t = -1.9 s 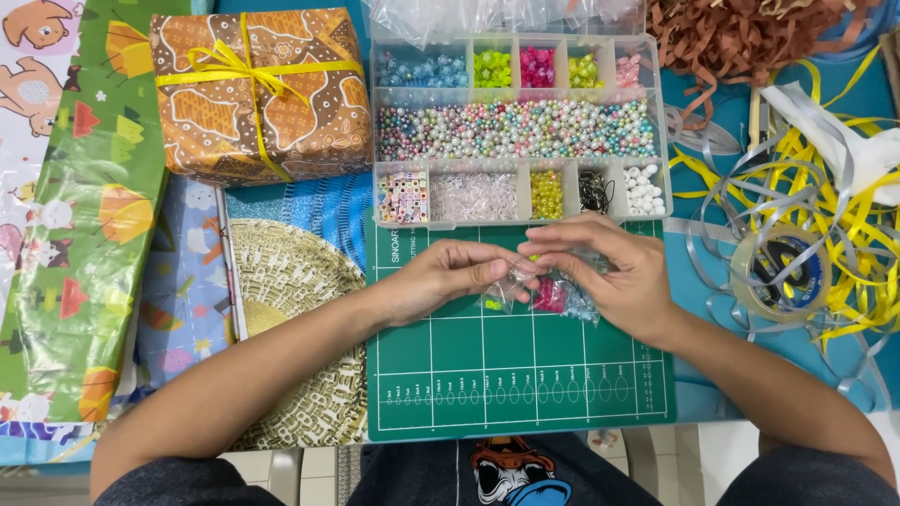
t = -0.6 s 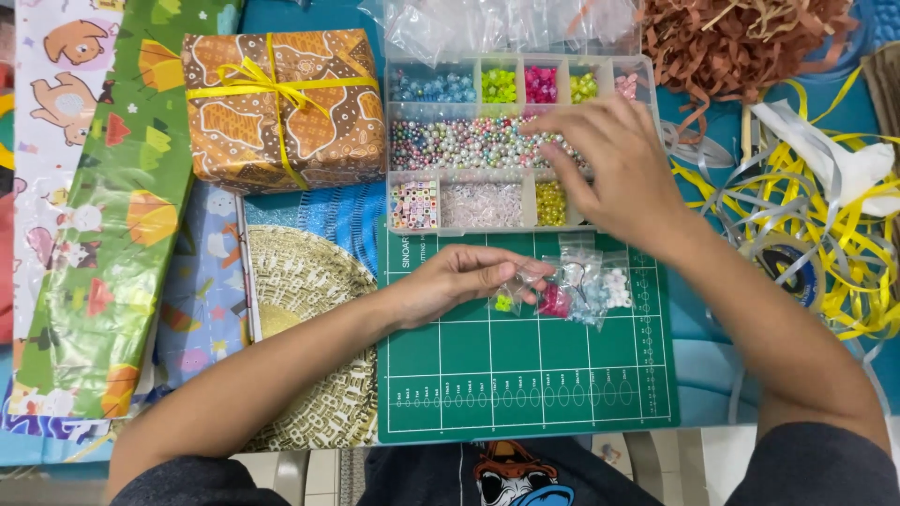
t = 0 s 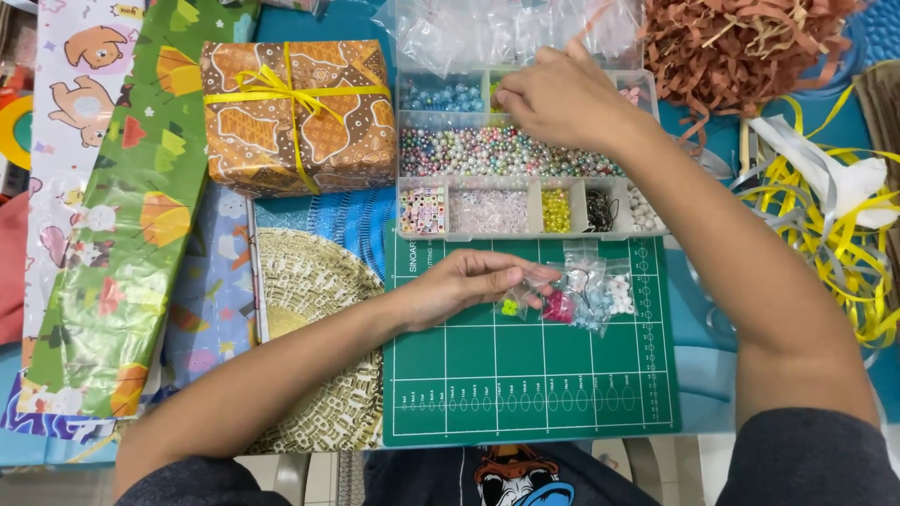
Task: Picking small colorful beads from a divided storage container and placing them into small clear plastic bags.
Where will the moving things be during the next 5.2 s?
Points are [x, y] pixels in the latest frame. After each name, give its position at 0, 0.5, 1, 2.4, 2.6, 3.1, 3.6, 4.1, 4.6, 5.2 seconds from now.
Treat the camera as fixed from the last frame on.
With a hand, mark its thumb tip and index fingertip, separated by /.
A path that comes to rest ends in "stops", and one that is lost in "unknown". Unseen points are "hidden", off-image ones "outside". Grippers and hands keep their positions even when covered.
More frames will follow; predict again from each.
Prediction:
right hand: [501, 93]/[519, 125] [494, 100]/[496, 117] [497, 115]/[497, 113] [505, 105]/[503, 103] [531, 139]/[522, 139] [554, 260]/[544, 255] [552, 268]/[542, 262] [554, 262]/[553, 222] [562, 209]/[539, 202] [507, 80]/[513, 88]

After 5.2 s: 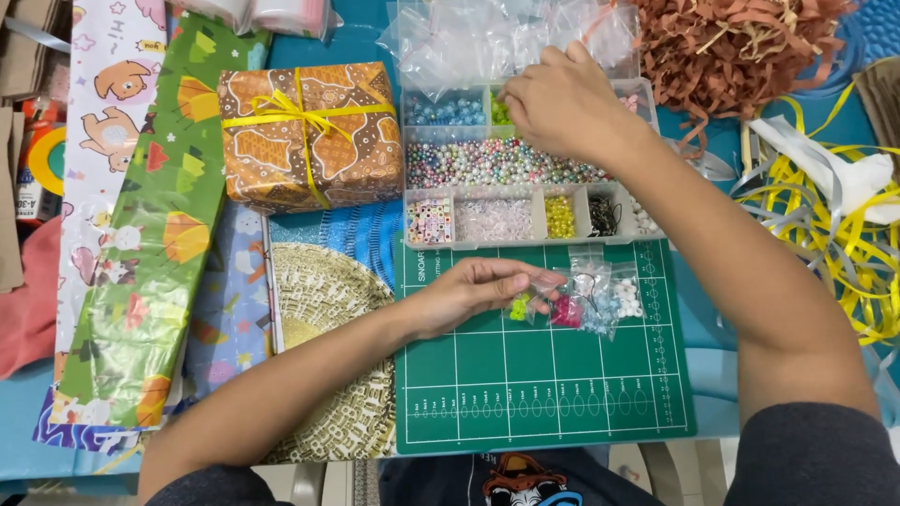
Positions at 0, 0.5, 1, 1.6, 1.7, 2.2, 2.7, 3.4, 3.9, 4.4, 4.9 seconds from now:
right hand: [506, 96]/[513, 103] [492, 125]/[498, 112] [558, 76]/[561, 69] [558, 63]/[547, 77] [526, 90]/[517, 96] [502, 107]/[501, 120] [495, 118]/[497, 116] [580, 70]/[573, 70] [517, 89]/[505, 98] [503, 115]/[503, 111] [596, 87]/[603, 86]

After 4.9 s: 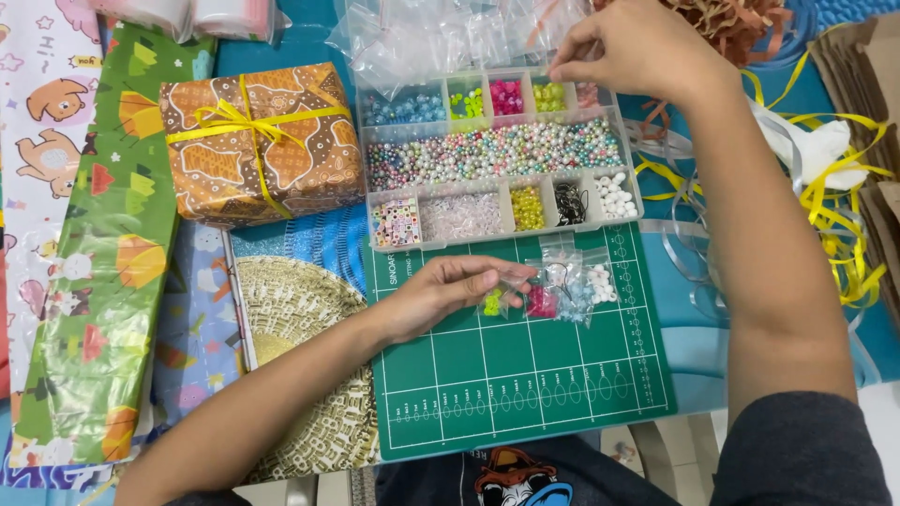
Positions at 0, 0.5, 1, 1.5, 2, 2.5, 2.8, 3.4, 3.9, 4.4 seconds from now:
neon yellow bead: hidden hidden hidden hidden hidden hidden hidden [461, 99] [489, 93] [552, 260]
right hand: [555, 75]/[562, 73] [482, 85]/[479, 88] [457, 113]/[464, 116] [467, 111]/[464, 102] [458, 91]/[461, 85] [460, 100]/[461, 113] [462, 116]/[459, 120] [464, 107]/[466, 107] [491, 98]/[483, 95] [544, 265]/[540, 252]

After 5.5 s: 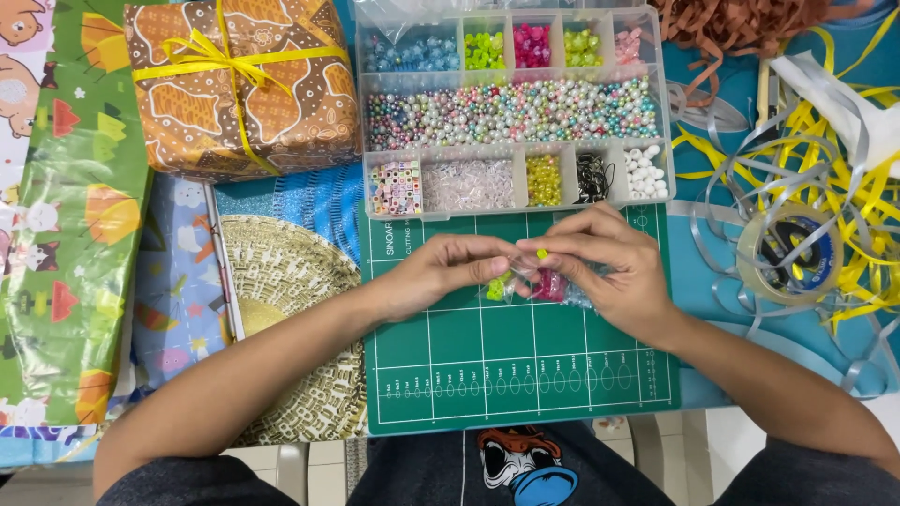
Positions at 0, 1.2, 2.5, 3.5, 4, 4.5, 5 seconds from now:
right hand: [544, 258]/[532, 243] [546, 257]/[549, 215] outside [479, 54]/[488, 62] [483, 61]/[484, 68] [484, 56]/[486, 64] [473, 70]/[477, 68]

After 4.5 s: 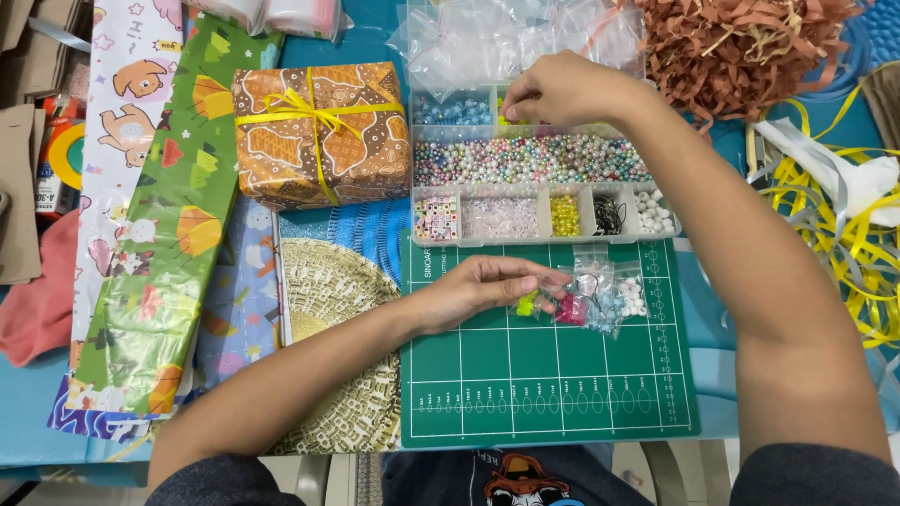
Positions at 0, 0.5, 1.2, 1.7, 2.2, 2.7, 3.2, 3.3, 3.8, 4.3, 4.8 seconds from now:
small clear plastic bag of neon yellow beads: [533, 295] [534, 297] [534, 297] [536, 294] [537, 294] [538, 293] [538, 293] [537, 293] [538, 292] [548, 280] [553, 285]
left hand: [534, 287]/[564, 278] [535, 286]/[564, 278] [535, 287]/[567, 278] [539, 280]/[564, 274] [543, 288]/[563, 275] [539, 285]/[561, 276] [541, 285]/[562, 271] [542, 285]/[564, 274] [540, 285]/[562, 273] [549, 314]/[562, 297] [494, 281]/[516, 242]
right hand: [508, 115]/[509, 122] [500, 125]/[502, 124] [510, 108]/[511, 113] [568, 264]/[555, 250] [564, 276]/[552, 267] [564, 280]/[557, 261] [568, 278]/[554, 256] [566, 278]/[551, 253] [565, 279]/[544, 264] [565, 271]/[569, 273] [548, 292]/[553, 281]

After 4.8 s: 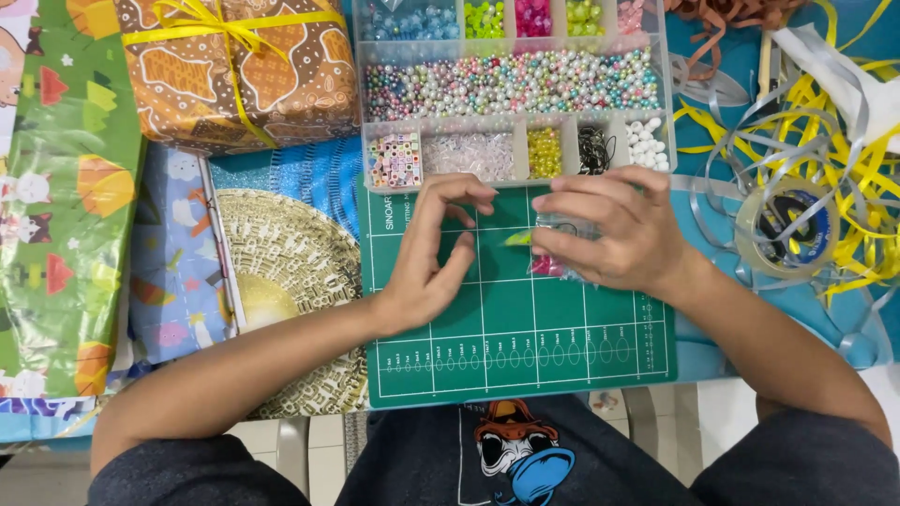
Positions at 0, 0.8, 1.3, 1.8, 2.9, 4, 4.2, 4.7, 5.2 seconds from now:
small clear plastic bag of neon yellow beads: [530, 236] [510, 243] [512, 257] [510, 252] [506, 249] [517, 256] [527, 280] [522, 276] [521, 268]
pinch of neon yellow beads: hidden hidden hidden hidden [490, 25] [566, 236] [567, 260] [553, 266] [567, 244]
left hand: [462, 233]/[486, 188] [521, 276]/[546, 235] [513, 241]/[550, 222] [511, 240]/[548, 225] [508, 235]/[547, 223] [520, 247]/[552, 232] [532, 273]/[562, 261] [524, 265]/[554, 257] [524, 256]/[557, 246]
right hand: [525, 244]/[530, 231] [536, 235]/[530, 231] [556, 131]/[542, 125] [486, 4]/[498, 29] [494, 34]/[488, 27] [561, 238]/[556, 224] [555, 263]/[551, 248] [549, 268]/[542, 259] [564, 246]/[553, 236]

